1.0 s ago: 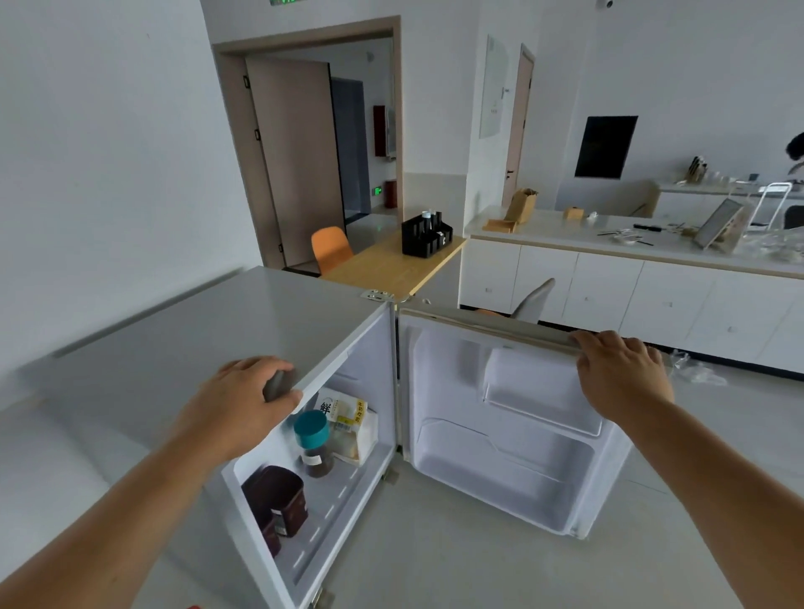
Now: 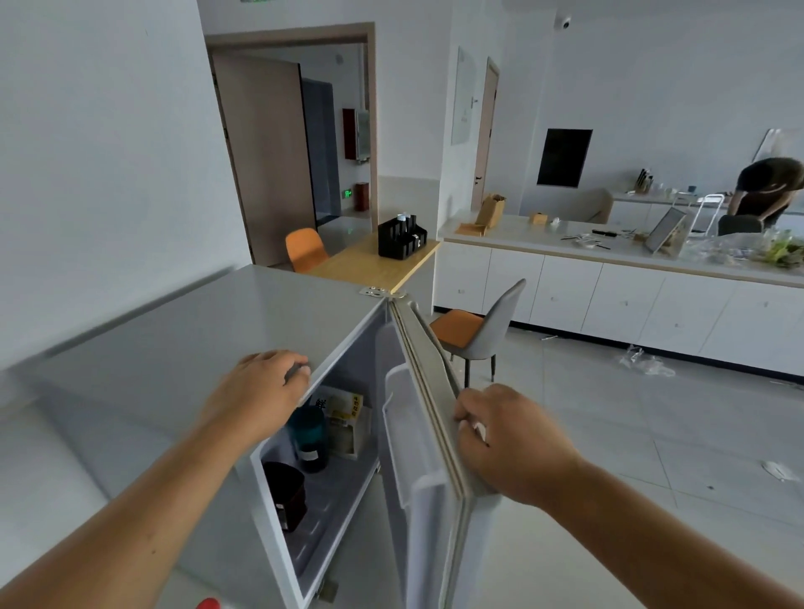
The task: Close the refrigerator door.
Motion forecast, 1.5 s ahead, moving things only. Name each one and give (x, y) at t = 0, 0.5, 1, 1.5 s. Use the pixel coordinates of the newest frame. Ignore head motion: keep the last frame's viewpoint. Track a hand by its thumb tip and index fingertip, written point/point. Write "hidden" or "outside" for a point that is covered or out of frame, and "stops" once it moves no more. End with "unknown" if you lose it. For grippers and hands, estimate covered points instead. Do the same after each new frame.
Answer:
gray mini refrigerator door: (430, 458) (350, 458) (336, 459) (335, 461)
left hand: (301, 365)/(305, 358) (287, 359)/(294, 356) (312, 372)/(299, 352) (317, 371)/(301, 353)
right hand: (464, 419)/(464, 428) (330, 442)/(337, 429) (291, 446)/(303, 422) (310, 416)/(314, 409)

